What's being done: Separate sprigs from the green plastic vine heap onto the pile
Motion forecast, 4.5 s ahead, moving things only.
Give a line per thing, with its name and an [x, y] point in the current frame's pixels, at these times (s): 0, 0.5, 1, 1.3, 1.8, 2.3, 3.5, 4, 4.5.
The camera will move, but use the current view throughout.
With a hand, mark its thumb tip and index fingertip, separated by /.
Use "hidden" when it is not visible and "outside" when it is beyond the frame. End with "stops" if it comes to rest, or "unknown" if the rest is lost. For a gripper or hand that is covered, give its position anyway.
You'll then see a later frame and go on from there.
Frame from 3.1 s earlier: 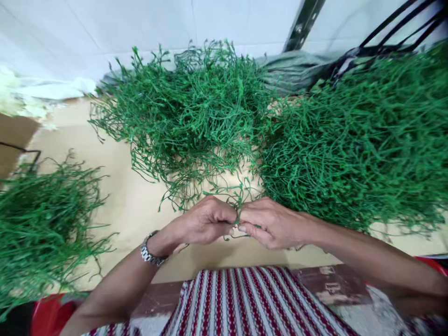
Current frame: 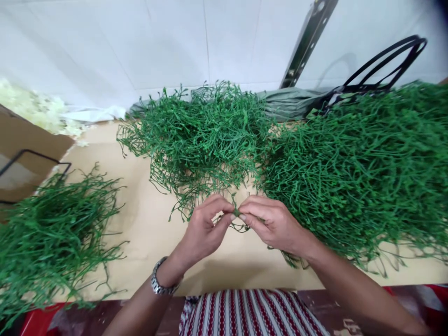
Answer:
green plastic vine strand: [232, 217] [233, 223] [230, 231] [226, 224] [228, 223] [226, 228] [227, 225] [223, 224] [215, 248]
small bunch of green sprigs: hidden hidden [247, 214] [243, 208] [246, 214] [241, 224] [249, 217] [247, 217] [247, 221]
left hand: [234, 214]/[236, 218] [234, 218]/[237, 227] [235, 223]/[238, 231] [231, 216]/[234, 216] [231, 220]/[235, 220] [231, 221]/[235, 232] [235, 221]/[236, 219] [232, 219]/[235, 223] [232, 227]/[234, 231]
right hand: [243, 217]/[237, 220] [237, 223]/[228, 210] [247, 216]/[248, 224] [236, 216]/[230, 208] [237, 219]/[233, 218] [243, 219]/[238, 226] [236, 218]/[237, 225] [234, 226]/[239, 224] [239, 229]/[244, 230]

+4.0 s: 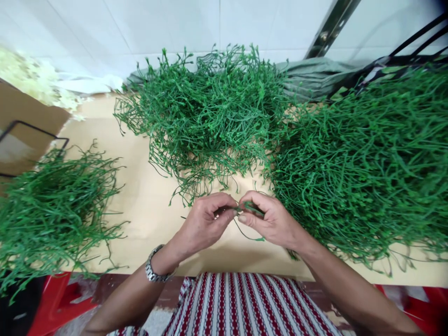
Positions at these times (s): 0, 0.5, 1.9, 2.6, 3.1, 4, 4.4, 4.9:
green plastic vine strand: [225, 214] [216, 238] [216, 234] [212, 235] [231, 228] [228, 224] [233, 207] [228, 224]
small bunch of green sprigs: [252, 209] [252, 213] [251, 210] [249, 224] [255, 227] [254, 217] [255, 208] [262, 211]
left hand: [235, 209]/[239, 215] [236, 218]/[237, 222] [233, 211]/[233, 216] [239, 223]/[230, 227] [251, 229]/[235, 232] [249, 217]/[242, 223] [246, 202]/[247, 206] [243, 204]/[240, 209]
right hand: [238, 217]/[243, 216] [242, 220]/[248, 222] [240, 215]/[235, 207] [243, 224]/[249, 232] [242, 231]/[249, 233] [244, 213]/[244, 219] [245, 206]/[239, 208] [249, 215]/[247, 220]

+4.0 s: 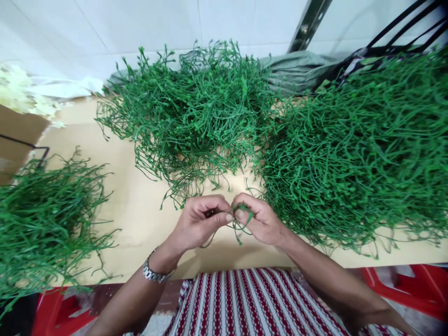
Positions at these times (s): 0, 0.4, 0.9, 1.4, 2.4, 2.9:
green plastic vine strand: [218, 224] [222, 207] [217, 224] [210, 227] [214, 216] [214, 227]
small bunch of green sprigs: [244, 215] [244, 206] [250, 209] [246, 196] [242, 216] [251, 208]
left hand: [238, 216]/[232, 222] [234, 201]/[235, 205] [230, 204]/[228, 209] [225, 202]/[226, 201] [229, 214]/[225, 226] [225, 208]/[227, 209]
right hand: [234, 212]/[235, 217] [234, 205]/[229, 207] [236, 214]/[236, 218] [236, 197]/[233, 202] [239, 214]/[237, 222] [237, 209]/[239, 213]

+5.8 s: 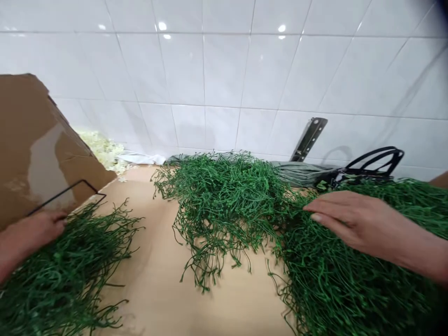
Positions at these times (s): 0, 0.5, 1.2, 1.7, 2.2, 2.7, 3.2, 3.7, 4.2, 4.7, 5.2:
green plastic vine strand: hidden hidden [171, 204] [188, 198] [144, 203] [149, 242] [209, 284] [240, 334] outside outside outside
right hand: [317, 217]/[306, 216] [249, 188]/[247, 187] [261, 146]/[260, 151] [208, 210]/[210, 198] [233, 190]/[230, 191] [211, 259]/[202, 220] [258, 310]/[240, 292] [250, 331]/[239, 296] [257, 320]/[251, 317] [259, 316]/[259, 326] [261, 331]/outside

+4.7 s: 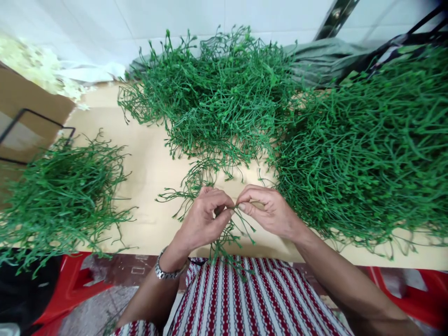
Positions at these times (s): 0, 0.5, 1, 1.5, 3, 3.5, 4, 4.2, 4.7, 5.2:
green plastic vine strand: [224, 224] [228, 225] [227, 223] [231, 219] [230, 220] [236, 238] [233, 233] [233, 227] [227, 214] [230, 202]
small bunch of green sprigs: hidden hidden [257, 202] [254, 207] [247, 220] [251, 226] [250, 225] [253, 214] [248, 199] [256, 196]
left hand: [232, 209]/[235, 217] [231, 210]/[235, 224] [232, 211]/[234, 223] [233, 204]/[238, 211] [237, 218]/[226, 233] [250, 232]/[236, 244] [245, 230]/[228, 240] [242, 222]/[235, 231] [235, 200]/[242, 194] [245, 201]/[244, 198]
right hand: [240, 205]/[239, 211] [242, 213]/[244, 218] [254, 199]/[253, 206] [237, 210]/[238, 213] [240, 220]/[253, 227] [243, 231]/[253, 236] [241, 228]/[256, 233] [249, 216]/[255, 225] [232, 205]/[231, 203] [243, 198]/[240, 196]

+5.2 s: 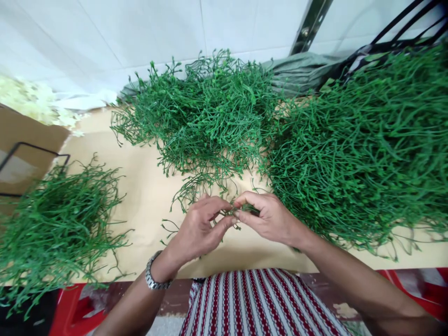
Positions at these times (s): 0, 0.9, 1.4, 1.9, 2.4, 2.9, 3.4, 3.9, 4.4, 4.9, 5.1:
green plastic vine strand: [224, 219] [231, 246] [232, 251] [230, 251] [228, 252] [229, 251] [217, 221] [221, 218] [221, 219] [215, 216] [214, 218]
small bunch of green sprigs: [249, 210] [248, 222] [248, 225] [248, 225] [247, 227] [246, 223] [271, 193] [237, 213] [246, 212] stops
left hand: [238, 218]/[237, 214] [243, 240]/[226, 251] [242, 246]/[232, 256] [239, 241]/[230, 251] [237, 244]/[218, 255] [236, 238]/[228, 251] [215, 215]/[225, 213] [219, 218]/[228, 197] [225, 211]/[203, 179] [221, 215]/[212, 191] [222, 217]/[220, 196]
right hand: [237, 213]/[234, 211] [239, 233]/[243, 236] [243, 236]/[246, 239] [239, 236]/[246, 238] [235, 242]/[247, 244] [243, 237]/[243, 242] [261, 193]/[259, 198] [234, 212]/[226, 214] [231, 213]/[227, 213] [228, 216]/[224, 206] [229, 214]/[225, 212]

